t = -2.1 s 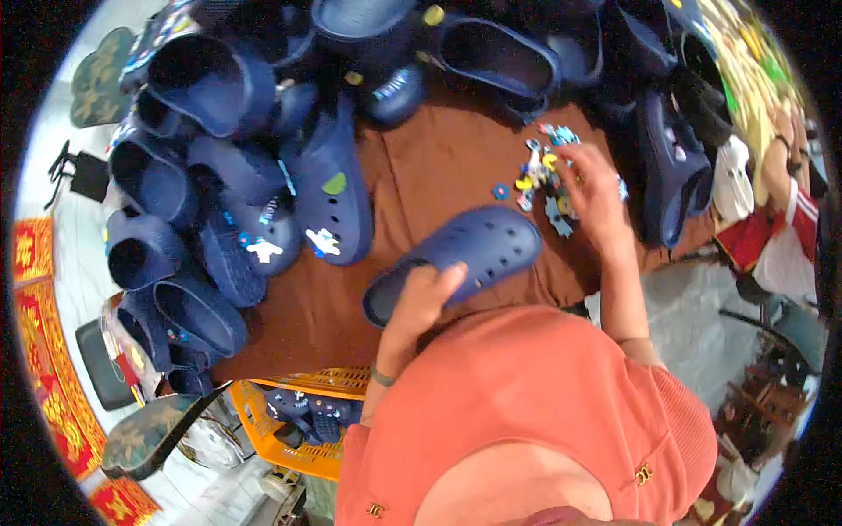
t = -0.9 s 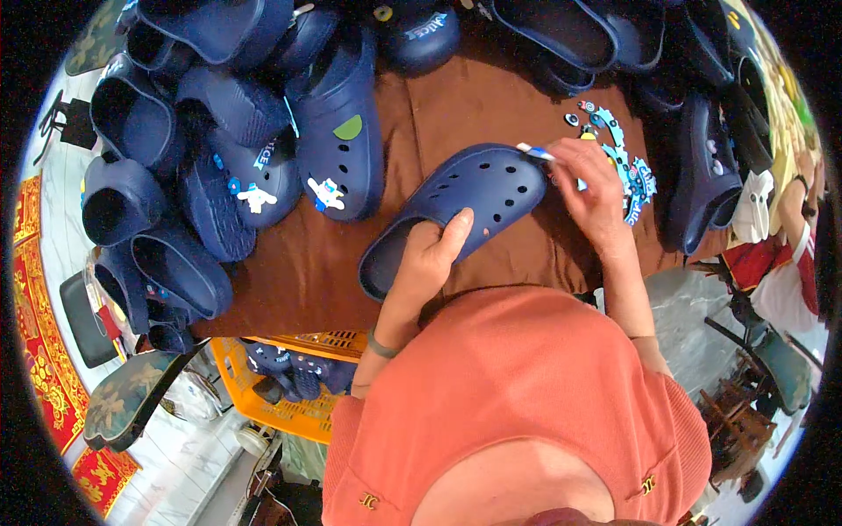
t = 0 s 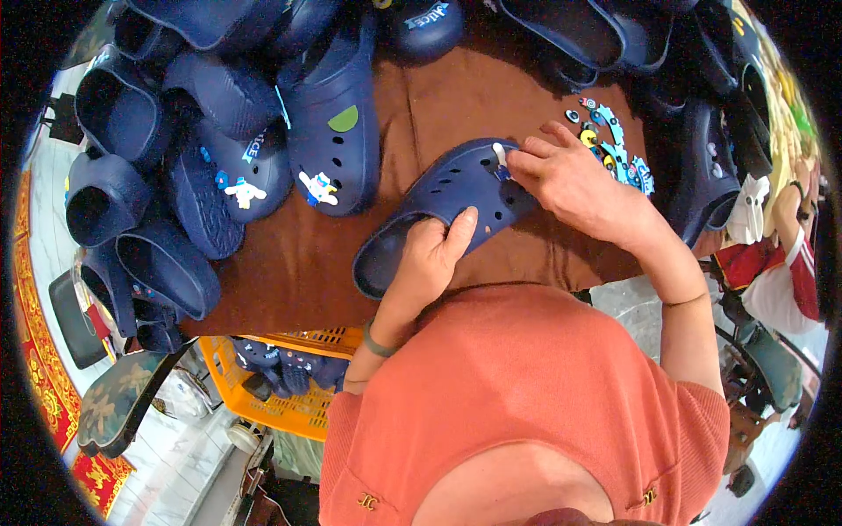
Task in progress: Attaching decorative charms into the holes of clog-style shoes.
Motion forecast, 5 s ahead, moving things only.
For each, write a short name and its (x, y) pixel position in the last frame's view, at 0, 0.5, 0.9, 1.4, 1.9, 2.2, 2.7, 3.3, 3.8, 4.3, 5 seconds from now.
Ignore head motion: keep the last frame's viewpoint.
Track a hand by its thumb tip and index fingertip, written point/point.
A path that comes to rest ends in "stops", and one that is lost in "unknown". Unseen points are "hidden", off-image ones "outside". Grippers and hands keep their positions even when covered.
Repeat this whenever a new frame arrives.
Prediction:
yellow ring charm: hidden (590, 134) (584, 141) (536, 195) (508, 205) (507, 204) (513, 203) (515, 203) (515, 204) (513, 204) (506, 193)
round yellow charm: (557, 156) (557, 156) (557, 156) (557, 156) (557, 156) (557, 156) (557, 156) (557, 156) (557, 156) (524, 203) (484, 213)
left hand: (466, 211)/(471, 220) (458, 208)/(475, 227) (462, 209)/(477, 222) (466, 216)/(472, 220) (467, 212)/(474, 213) (469, 216)/(471, 221) (470, 215)/(473, 218) (462, 214)/(467, 224) (459, 211)/(469, 221) (466, 208)/(472, 213) (479, 227)/(471, 214)
right hand: (540, 196)/(539, 188) (557, 228)/(547, 209) (592, 150)/(586, 126) (540, 200)/(543, 185) (516, 221)/(517, 205) (510, 219)/(514, 202) (526, 216)/(519, 206) (526, 215)/(516, 209) (564, 161)/(567, 146) (528, 212)/(535, 202) (509, 254)/(491, 229)

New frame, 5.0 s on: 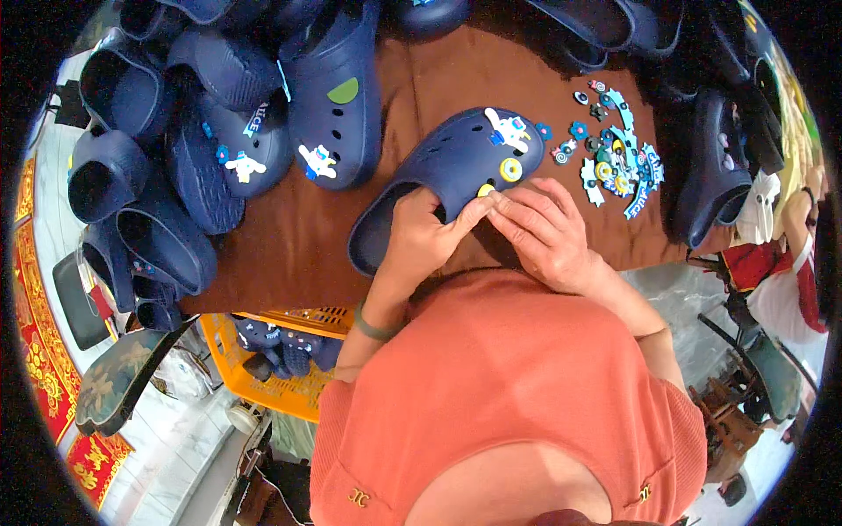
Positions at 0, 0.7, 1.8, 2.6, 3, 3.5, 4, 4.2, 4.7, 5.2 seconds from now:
navy clog with yellow charms: (445, 180) (447, 182) (444, 183) (467, 202) (465, 202) (455, 217) (454, 215) (456, 214) (454, 215) (467, 210)
white bunny charm: (508, 129) (513, 133) (512, 131) (542, 177) (547, 176) hidden hidden hidden hidden hidden
yellow ring charm: (510, 170) (515, 170) (514, 170) (533, 215) (538, 215) (544, 231) stops
round yellow charm: (487, 191) (492, 202) (488, 200) (503, 233) (507, 235) (514, 254) (512, 255) (511, 249) stops
blue flower charm: (579, 130) (579, 130) (579, 130) (579, 130) (583, 139) (499, 175) (491, 177) (493, 177) (490, 182) (496, 175)
left hand: (482, 206)/(475, 193) (479, 218)/(467, 200) (488, 216)/(479, 201) (499, 241)/(481, 226) (493, 215)/(486, 212) (506, 257)/(506, 212) (510, 258)/(504, 223) (499, 250)/(492, 231) (499, 243)/(507, 214) (496, 236)/(499, 226)
right hand: (513, 235)/(495, 208) (504, 209)/(500, 197) (500, 210)/(493, 188) (604, 141)/(608, 128) (584, 140)/(589, 127) (506, 173)/(504, 154) (511, 206)/(501, 176) (504, 193)/(498, 170) (532, 198)/(495, 178) (531, 188)/(509, 163)

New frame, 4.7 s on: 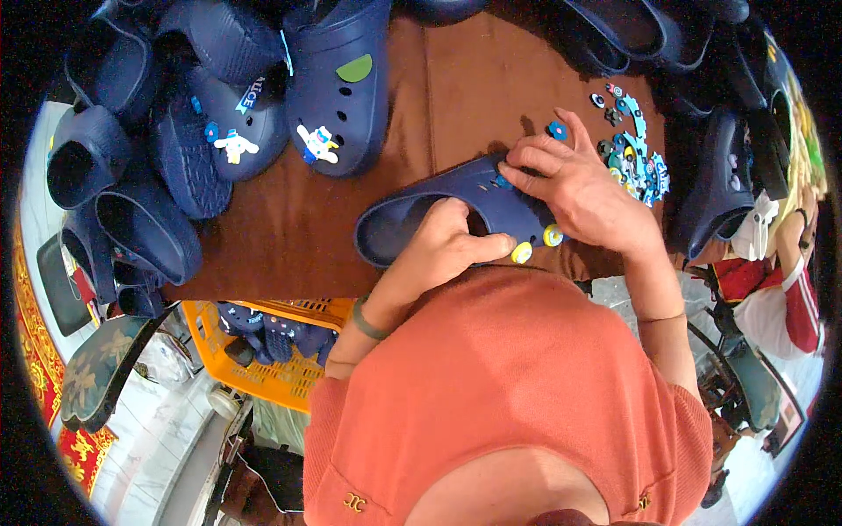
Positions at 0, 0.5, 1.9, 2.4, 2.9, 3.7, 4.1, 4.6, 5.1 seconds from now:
white bunny charm: hidden hidden hidden hidden hidden hidden (562, 194) (559, 195) (544, 186)
yellow ring charm: (553, 235) (547, 232) (553, 233) hidden hidden (552, 237) (547, 230) (548, 230) (530, 221)
round yellow charm: (522, 252) (516, 248) (521, 248) (521, 251) (518, 256) (521, 250) (513, 246) (519, 242) (498, 234)
small white-and-teal charm: hidden hidden (489, 175) (479, 187) (472, 187) (477, 181) (474, 177) (483, 175) (461, 171)
left hand: (506, 243)/(515, 212) (504, 235)/(505, 224) (512, 238)/(508, 236) (516, 241)/(505, 240) (505, 241)/(489, 247) (512, 238)/(502, 232) (500, 233)/(490, 229) (513, 231)/(514, 213) (475, 254)/(475, 229)
right hand: (542, 198)/(505, 174) (541, 188)/(522, 160) (500, 186)/(497, 169) (520, 207)/(488, 186) (511, 221)/(481, 190) (531, 199)/(495, 184) (572, 173)/(561, 160) (560, 163)/(546, 160) (553, 160)/(539, 158)

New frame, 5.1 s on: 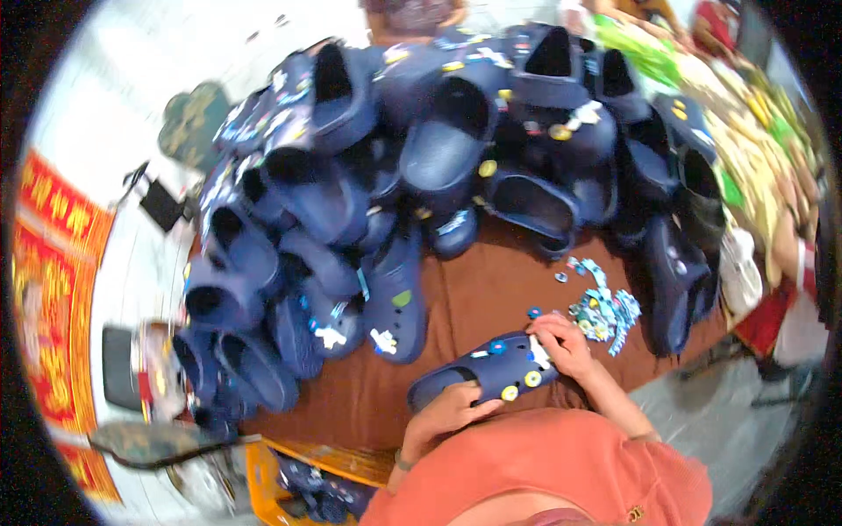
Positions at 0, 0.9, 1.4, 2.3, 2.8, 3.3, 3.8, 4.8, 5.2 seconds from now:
navy clog with yellow charms: (487, 372) (243, 150) (255, 137) (243, 146) stops
navy clog with pink-and-blue charm: (549, 68) (549, 68) (549, 68) (533, 56) (516, 327) (495, 355) (491, 359) stops
white bunny charm: hidden hidden hidden hidden (605, 270) (528, 299) (535, 306) (571, 295) (569, 295)
blue Alice banner charm: hidden hidden hidden hidden (541, 278) (484, 317) (496, 324) (498, 326) (506, 328)
blue flower charm: hidden hidden hidden hidden (510, 306) (464, 339) (480, 347) (482, 349) (491, 353)
LOVE heart charm: hidden hidden hidden hidden (597, 309) (530, 329) (541, 341) (546, 341) (553, 349)
left hand: (495, 407)/(495, 392) (237, 174)/(238, 172) (245, 143)/(227, 153) (520, 110)/(534, 71) (423, 408)/(423, 407) (447, 431)/(439, 402) (496, 354)/(516, 356) (506, 387)/(514, 366) (515, 375)/(529, 368)
right hand: (541, 333)/(533, 334) (526, 348)/(527, 345) (523, 353)/(528, 350) (520, 355)/(528, 352) (636, 294)/(587, 272) (554, 328)/(548, 314) (529, 316)/(538, 287) (552, 287)/(569, 299) (532, 332)/(531, 301)

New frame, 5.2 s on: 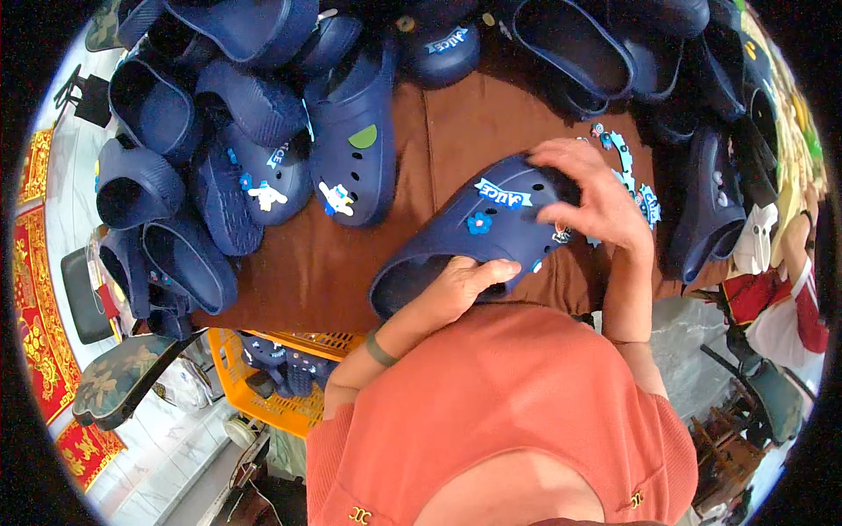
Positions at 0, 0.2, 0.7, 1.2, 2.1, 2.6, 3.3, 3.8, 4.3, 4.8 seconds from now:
blue Alice banner charm: (504, 193) (501, 193) (490, 198) (491, 197) (495, 194) hidden hidden (552, 145) stops
right hand: (539, 206)/(541, 163) (518, 222)/(496, 170) (501, 204)/(494, 185) (483, 205)/(478, 185) (484, 200)/(493, 196) (484, 199)/(493, 200) (523, 213)/(519, 176) (463, 223)/(466, 215) (471, 240)/(467, 224) (471, 243)/(484, 221)

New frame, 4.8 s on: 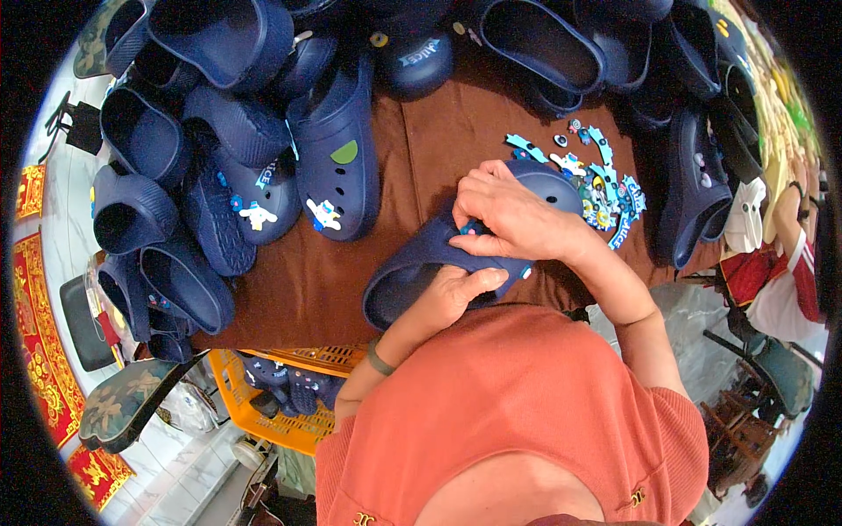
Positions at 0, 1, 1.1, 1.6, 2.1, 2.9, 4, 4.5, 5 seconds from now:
navy clog with pink-and-blue charm: (470, 242) (465, 242) (467, 241) (469, 231) (458, 227) stops
blue flower charm: (471, 230) (453, 216) (451, 214) (522, 177) (586, 147) (586, 147) (586, 147) (586, 147) hidden
LOVE heart charm: hidden hidden hidden (537, 214) (521, 200) hidden (524, 208) (528, 218) (558, 160)
left hand: (497, 272)/(505, 240) (484, 265)/(487, 225) (481, 258)/(484, 222) (510, 258)/(515, 245) (496, 254)/(502, 233) (494, 249)/(499, 243) (496, 254)/(501, 246) (499, 262)/(504, 251) (490, 237)/(492, 235)
right hand: (457, 247)/(468, 224) (456, 220)/(457, 210) (451, 206)/(455, 200) (576, 163)/(577, 143) (519, 227)/(498, 183) (515, 202)/(506, 190) (520, 211)/(521, 202) (528, 216)/(535, 218) (563, 172)/(566, 154)

